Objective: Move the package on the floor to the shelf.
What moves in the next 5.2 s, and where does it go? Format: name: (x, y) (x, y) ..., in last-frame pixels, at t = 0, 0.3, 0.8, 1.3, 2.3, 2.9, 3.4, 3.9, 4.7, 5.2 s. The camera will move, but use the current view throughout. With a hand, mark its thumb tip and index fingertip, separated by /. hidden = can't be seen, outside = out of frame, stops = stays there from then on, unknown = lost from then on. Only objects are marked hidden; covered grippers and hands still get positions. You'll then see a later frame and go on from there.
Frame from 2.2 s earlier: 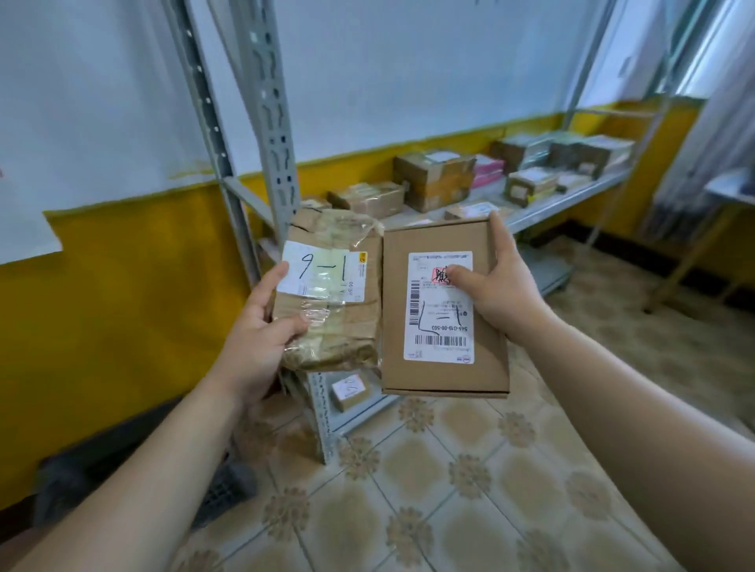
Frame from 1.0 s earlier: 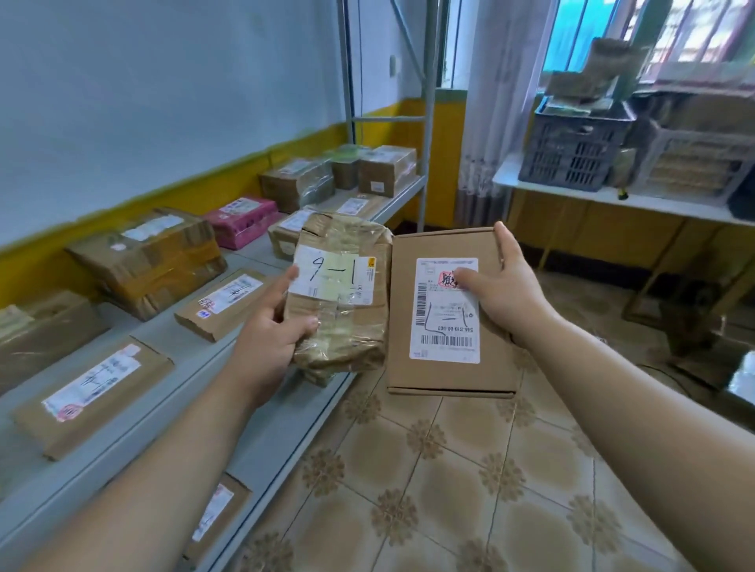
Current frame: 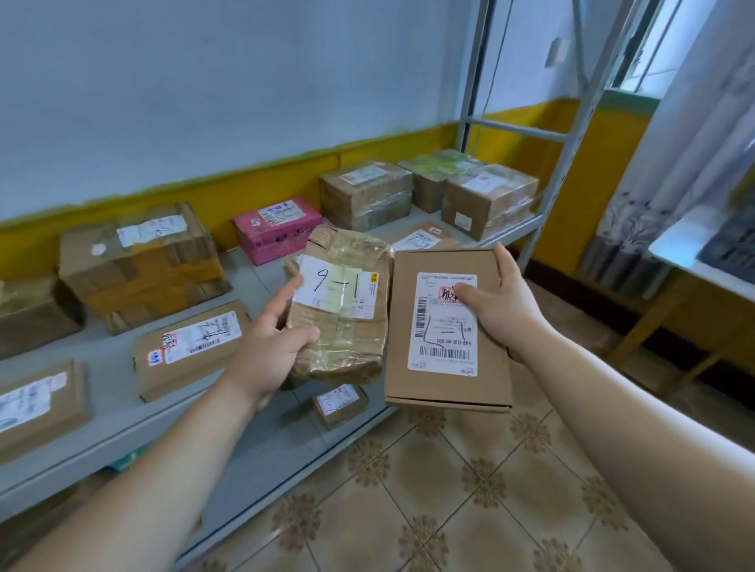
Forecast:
crumpled tape-wrapped brown parcel: (340, 303) (321, 348) (248, 529) (249, 476) (256, 451) (253, 448) (246, 425) (242, 402) (237, 393) (237, 393)
flat brown mailer box with barcode label: (448, 329) (429, 335) (347, 454) (312, 452) (328, 407) (327, 407) (329, 403) (329, 404) (328, 404) (334, 403)
left hand: (313, 331)/(304, 275) (315, 381)/(296, 326) (245, 571)/(209, 520) (247, 495)/(226, 467) (258, 461)/(240, 447) (287, 454)/(264, 435) (269, 438)/(258, 416) (272, 409)/(248, 397) (271, 407)/(250, 392) (324, 416)/(321, 410)
right hand: (455, 284)/(498, 241) (428, 295)/(447, 247) (331, 420)/(333, 366) (310, 428)/(316, 396) (323, 392)/(332, 367) (305, 409)/(308, 387) (307, 403)/(310, 381) (307, 404)/(310, 381) (306, 405)/(310, 382) (338, 391)/(346, 377)

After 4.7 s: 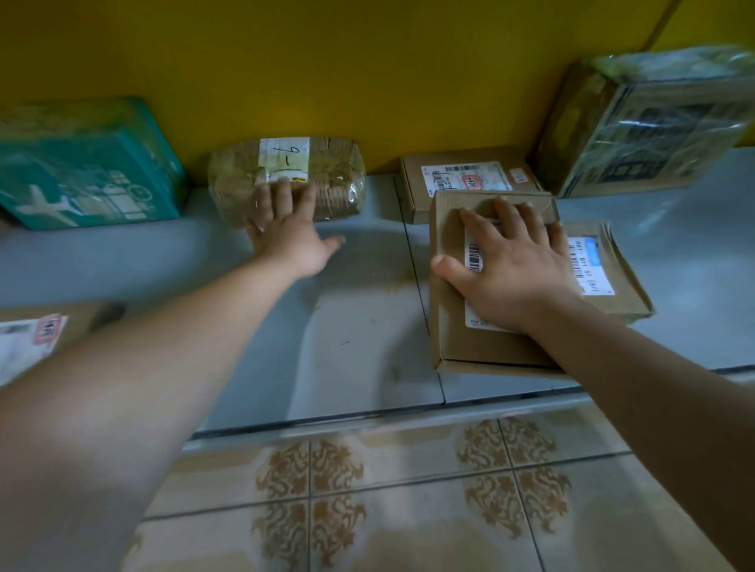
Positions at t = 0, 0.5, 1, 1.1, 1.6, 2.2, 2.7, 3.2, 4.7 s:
flat brown mailer box with barcode label: (498, 283) (522, 288) (571, 298) (600, 308) outside outside (723, 302) (727, 288) hidden
left hand: (342, 236)/(307, 179) (481, 309)/(468, 291) (444, 303)/(477, 243) (449, 295)/(492, 233) (714, 372)/(629, 295) (689, 300)/(646, 244) (633, 290)/(595, 235) (634, 295)/(595, 240) unknown
right hand: (434, 251)/(465, 200) (554, 256)/(585, 229) (652, 228)/outside (707, 219)/outside outside outside (734, 307)/outside (686, 286)/(699, 259) unknown

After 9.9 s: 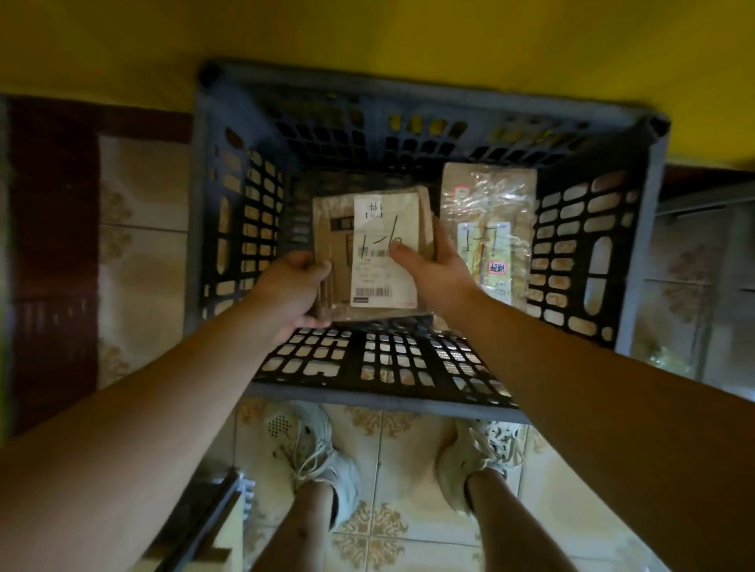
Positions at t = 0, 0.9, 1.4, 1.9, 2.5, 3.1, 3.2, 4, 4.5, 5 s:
small square cardboard box marked 1-6: (373, 255) hidden hidden hidden hidden hidden hidden outside outside outside

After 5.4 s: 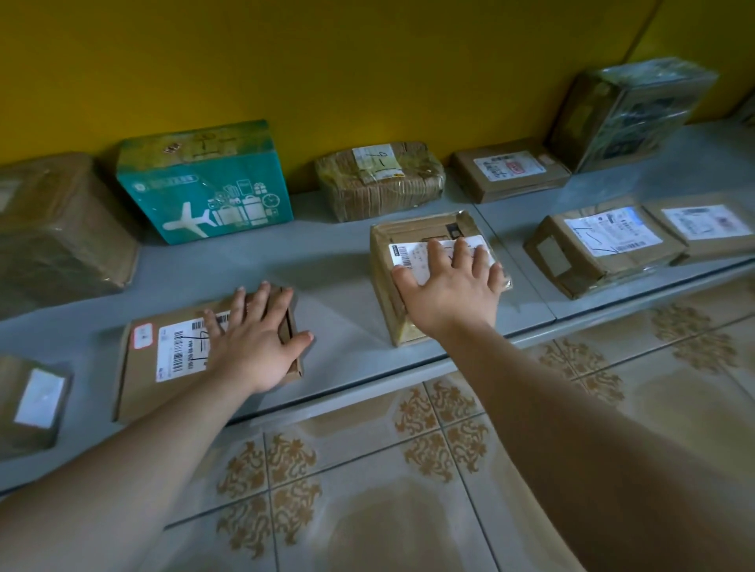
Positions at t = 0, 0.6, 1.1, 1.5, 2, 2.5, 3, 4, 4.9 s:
left hand: (311, 325)/(288, 280) (278, 360)/(264, 297) unknown
right hand: (403, 263)/(435, 236) (435, 244)/(480, 206) unknown

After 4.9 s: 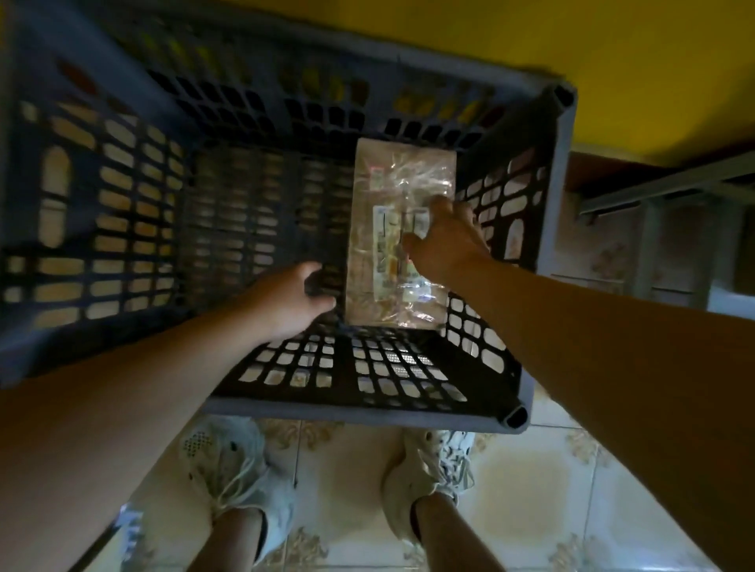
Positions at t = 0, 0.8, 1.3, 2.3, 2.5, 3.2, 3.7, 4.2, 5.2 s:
long cardboard box covered in clear tape: (400, 233) (368, 221) hidden hidden hidden hidden hidden hidden hidden
left hand: (333, 293)/(321, 256) (324, 258)/(315, 237) unknown
right hand: (406, 233)/(433, 194) (389, 212)/(431, 149) unknown

